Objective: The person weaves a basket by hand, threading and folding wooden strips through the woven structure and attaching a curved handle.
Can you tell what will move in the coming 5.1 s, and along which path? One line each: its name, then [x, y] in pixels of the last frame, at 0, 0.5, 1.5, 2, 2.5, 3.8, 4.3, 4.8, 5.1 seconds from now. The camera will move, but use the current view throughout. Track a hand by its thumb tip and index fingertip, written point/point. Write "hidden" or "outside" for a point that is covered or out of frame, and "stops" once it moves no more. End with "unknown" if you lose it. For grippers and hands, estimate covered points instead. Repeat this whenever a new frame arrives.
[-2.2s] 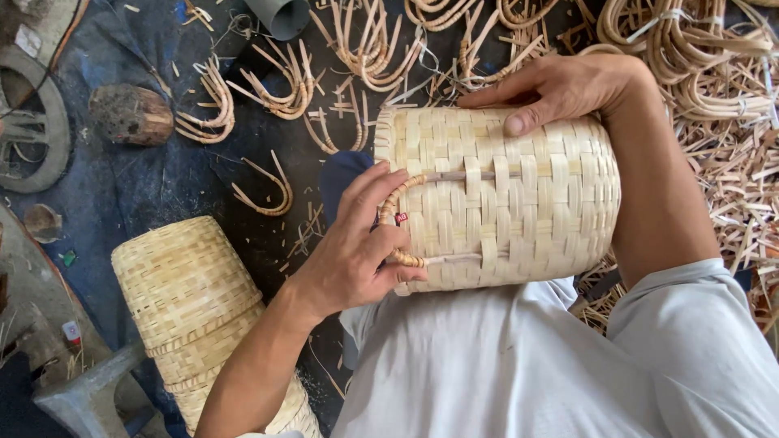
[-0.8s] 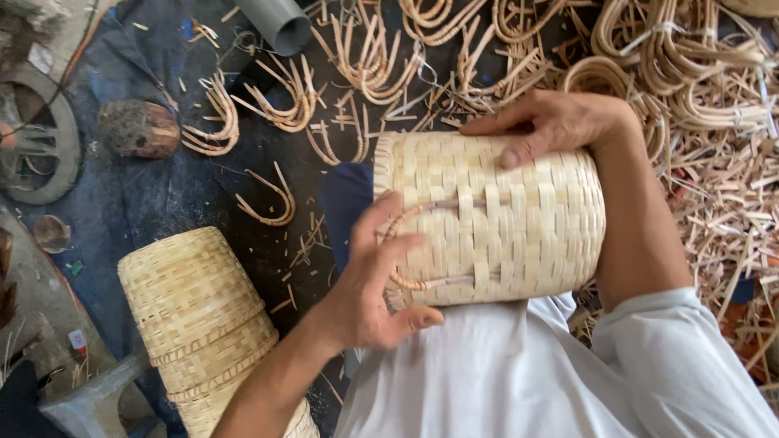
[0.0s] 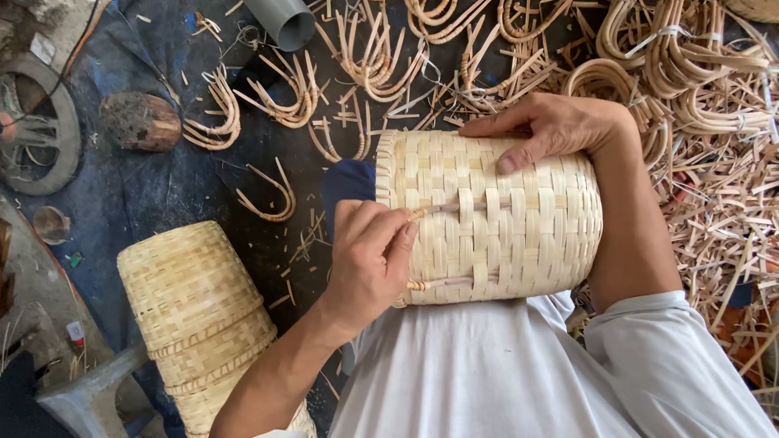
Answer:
woven bamboo basket with handles and red tag: [489, 217] [496, 204] [486, 211] [442, 195] [368, 221] outside outside hidden hidden
left hand: [411, 226]/[409, 216] [396, 271]/[392, 230] [390, 265]/[386, 228] [325, 255]/[335, 214] [292, 224]/[318, 203] unknown
right hand: [502, 178]/[466, 133] [510, 171]/[480, 126] [501, 169]/[472, 125] [543, 165]/[526, 168] [486, 299]/[480, 196] outside outside unknown

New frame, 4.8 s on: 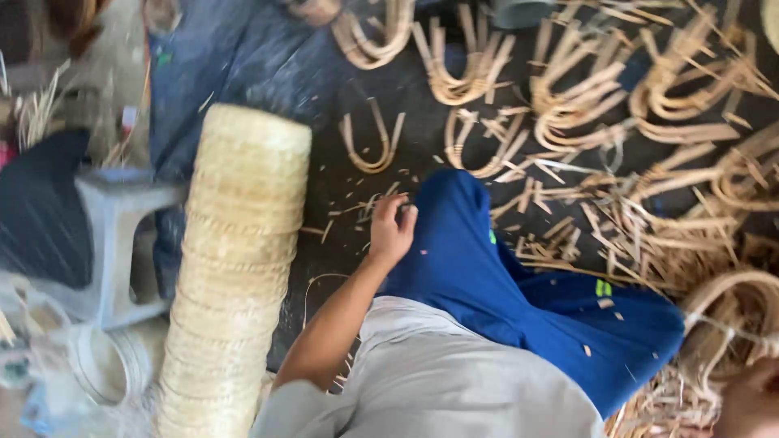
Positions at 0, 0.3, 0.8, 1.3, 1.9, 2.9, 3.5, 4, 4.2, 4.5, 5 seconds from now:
woven bamboo basket with plain rim: [250, 168] [250, 168] [250, 168] [250, 168] [264, 159] [271, 148] [312, 107] [500, 246] [520, 253] [576, 262] [531, 241]
U-shaped rattan handle: [371, 148] [371, 148] [388, 165] [398, 180] [398, 180] [398, 180] [398, 180] [398, 180] [398, 180] [398, 180] hidden
left hand: [413, 211]/[406, 200] [385, 192]/[378, 173] [403, 186]/[405, 179] [347, 165]/[329, 150] [291, 199]/[249, 172] [286, 200]/[255, 181] [324, 163]/[320, 140] [429, 226]/[436, 200] [442, 228]/[457, 206] [441, 240]/[460, 214] [401, 199]/[412, 165]

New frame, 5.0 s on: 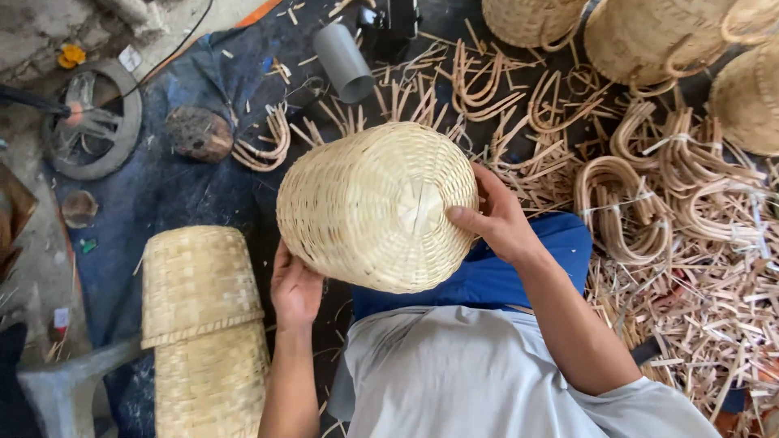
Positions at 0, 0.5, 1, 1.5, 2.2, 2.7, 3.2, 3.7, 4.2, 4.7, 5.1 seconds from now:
woven bamboo basket with plain rim: [377, 207] [352, 251] [337, 255] [255, 237] [75, 420] [117, 296] [214, 225] [321, 224] [346, 244] [327, 220] [362, 234]
U-shaped rattan handle: hidden hidden hidden hidden [322, 236] [328, 235] [478, 201] [506, 199] [557, 182] [558, 196] [539, 217]
left hand: [296, 258]/[292, 229] [233, 230]/[242, 214] [281, 185]/[280, 187] [191, 229]/[182, 222] outside [59, 358]/[47, 365] [143, 244]/[132, 249] [229, 195]/[232, 195] [290, 202]/[284, 194] [263, 172]/[259, 171] [317, 184]/[312, 172]
right hand: [453, 211]/[460, 165] [435, 260]/[431, 192] [430, 302]/[415, 250] [379, 265]/[357, 232] [345, 243]/[341, 238] [352, 249]/[347, 247] [456, 221]/[472, 216] [514, 209]/[516, 205] [581, 157]/[576, 156] [574, 175]/[569, 166] [560, 192]/[557, 180]

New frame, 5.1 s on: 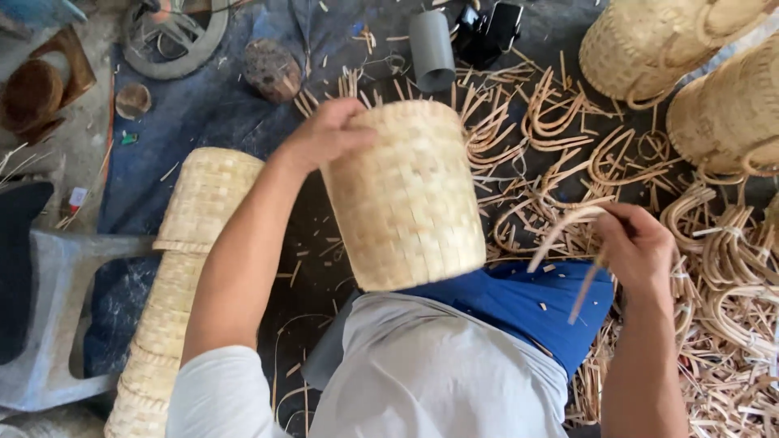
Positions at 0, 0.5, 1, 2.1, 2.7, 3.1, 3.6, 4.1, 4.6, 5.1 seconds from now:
woven bamboo basket with plain rim: [404, 197] [439, 223] [443, 224] [447, 234] [459, 223] [462, 229] [464, 230] [465, 230] [467, 230] [472, 228]
U-shaped rattan handle: [577, 236] [478, 152] [487, 160] [492, 169] [500, 158] [506, 166] [509, 167] [538, 141] [533, 146] [531, 153]
left hand: [375, 139]/[372, 128] [441, 165]/[438, 138] [443, 168]/[445, 138] [465, 188]/[454, 149] [454, 201]/[446, 169] [461, 238]/[452, 210] [461, 239]/[452, 208] [479, 256]/[454, 206] [479, 252]/[461, 205] [475, 252]/[467, 218]
right hand: [603, 218]/[603, 207] [485, 130]/[478, 118] [487, 142]/[477, 128] [499, 148]/[487, 138] [509, 138]/[504, 132] [512, 144]/[504, 138] [515, 149]/[505, 140] [568, 119]/[554, 122] [568, 129]/[556, 129] [553, 136]/[539, 140]

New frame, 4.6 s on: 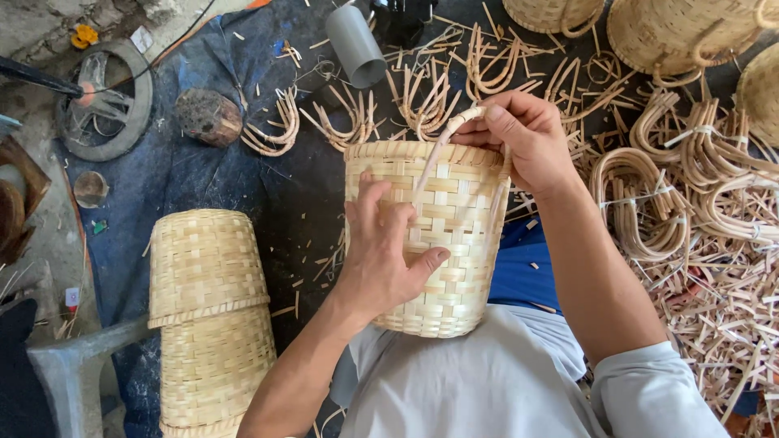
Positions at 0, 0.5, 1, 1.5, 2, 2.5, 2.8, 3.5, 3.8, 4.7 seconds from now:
U-shaped rattan handle: [465, 136] [465, 143] [459, 152] [456, 142] [456, 138] [473, 172] [467, 176] stops
left hand: [445, 256]/[411, 216] [439, 259]/[420, 229] [440, 260]/[423, 230] [437, 265]/[423, 238] [463, 283]/[456, 238] [409, 260]/[391, 218] [412, 247]/[403, 206] [430, 239]/[430, 211] [428, 241]/[428, 214] [406, 235]/[413, 215]
right hand: [492, 109]/[481, 113] [481, 120]/[469, 128] [474, 123]/[463, 135] [483, 112]/[468, 121] [479, 110]/[463, 123] [476, 143]/[467, 147] [474, 150]/[463, 143] [474, 150]/[468, 139] [472, 153]/[465, 142] [474, 156]/[464, 146]

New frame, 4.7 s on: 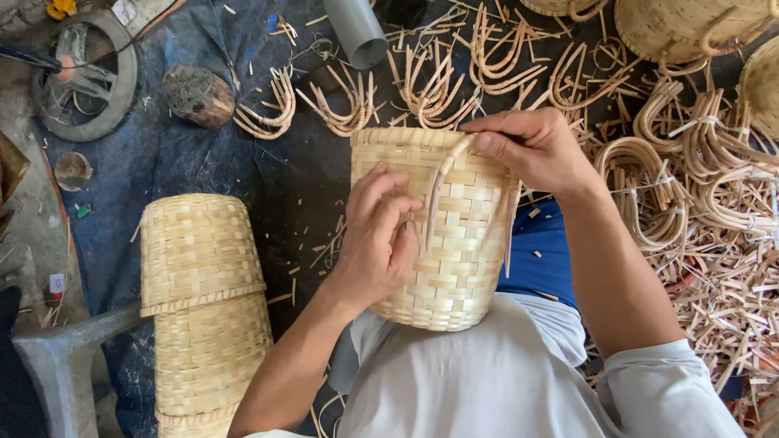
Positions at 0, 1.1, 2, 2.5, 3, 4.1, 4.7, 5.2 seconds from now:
U-shaped rattan handle: [469, 163] [478, 144] [490, 146] [487, 150] [483, 151] [479, 175] [435, 175] [429, 167]
left hand: [407, 224]/[414, 204] [446, 249]/[421, 211] [446, 249]/[420, 217] [451, 259]/[420, 225] [458, 268]/[422, 245] [452, 256]/[420, 230] [408, 163]/[405, 137] [408, 149]/[410, 139]
right hand: [478, 140]/[467, 129] [500, 116]/[486, 118] [511, 121]/[515, 109] [493, 132]/[490, 120] [484, 137]/[484, 124] [475, 166]/[468, 157] [470, 199]/[446, 135] [463, 224]/[444, 128]

